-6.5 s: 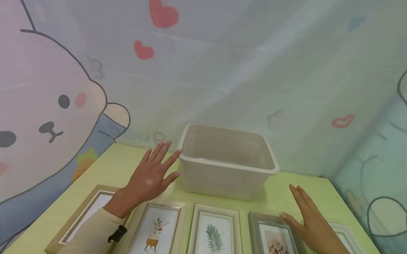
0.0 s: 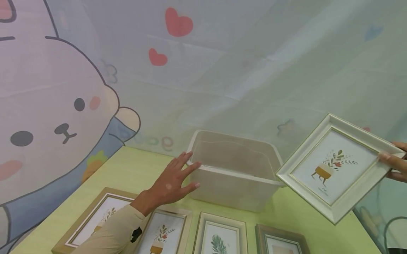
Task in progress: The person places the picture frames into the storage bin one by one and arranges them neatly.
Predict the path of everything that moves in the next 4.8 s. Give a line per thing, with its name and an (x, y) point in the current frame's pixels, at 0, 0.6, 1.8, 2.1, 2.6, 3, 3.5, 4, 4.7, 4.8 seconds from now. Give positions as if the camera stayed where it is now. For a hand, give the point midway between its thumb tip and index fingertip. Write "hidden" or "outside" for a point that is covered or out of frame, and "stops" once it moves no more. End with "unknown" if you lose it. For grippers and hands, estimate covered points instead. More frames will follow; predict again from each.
white picture frame with potted plant print: (336, 165) (311, 145) (284, 148) (278, 151) (272, 158) (268, 162) (265, 166) stops
right hand: (366, 145) (345, 134) (304, 139) (293, 140) (278, 144) (273, 148) (270, 152) (269, 160) stops

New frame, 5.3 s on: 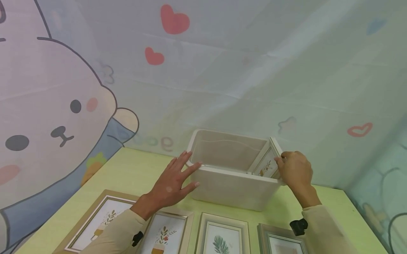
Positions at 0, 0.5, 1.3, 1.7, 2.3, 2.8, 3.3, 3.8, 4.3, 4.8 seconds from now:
right hand: (272, 155) (279, 151) (293, 180) (287, 206) (289, 229) (292, 236) (290, 233) stops

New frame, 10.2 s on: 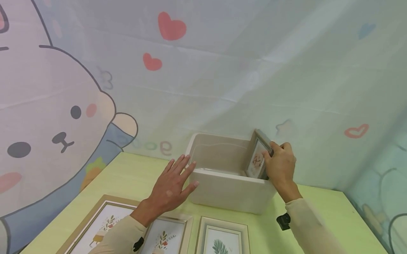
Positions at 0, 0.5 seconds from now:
right hand: (261, 146) (256, 153)

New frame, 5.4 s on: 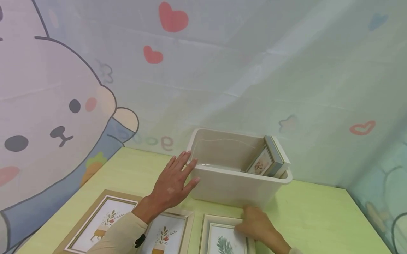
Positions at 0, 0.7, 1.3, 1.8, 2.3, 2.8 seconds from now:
gold picture frame with green leaf print: (226, 245) (227, 245) (229, 243) (244, 232) (267, 203) (278, 166)
right hand: (238, 218) (238, 222) (243, 215) (262, 198) (293, 174) (312, 153)

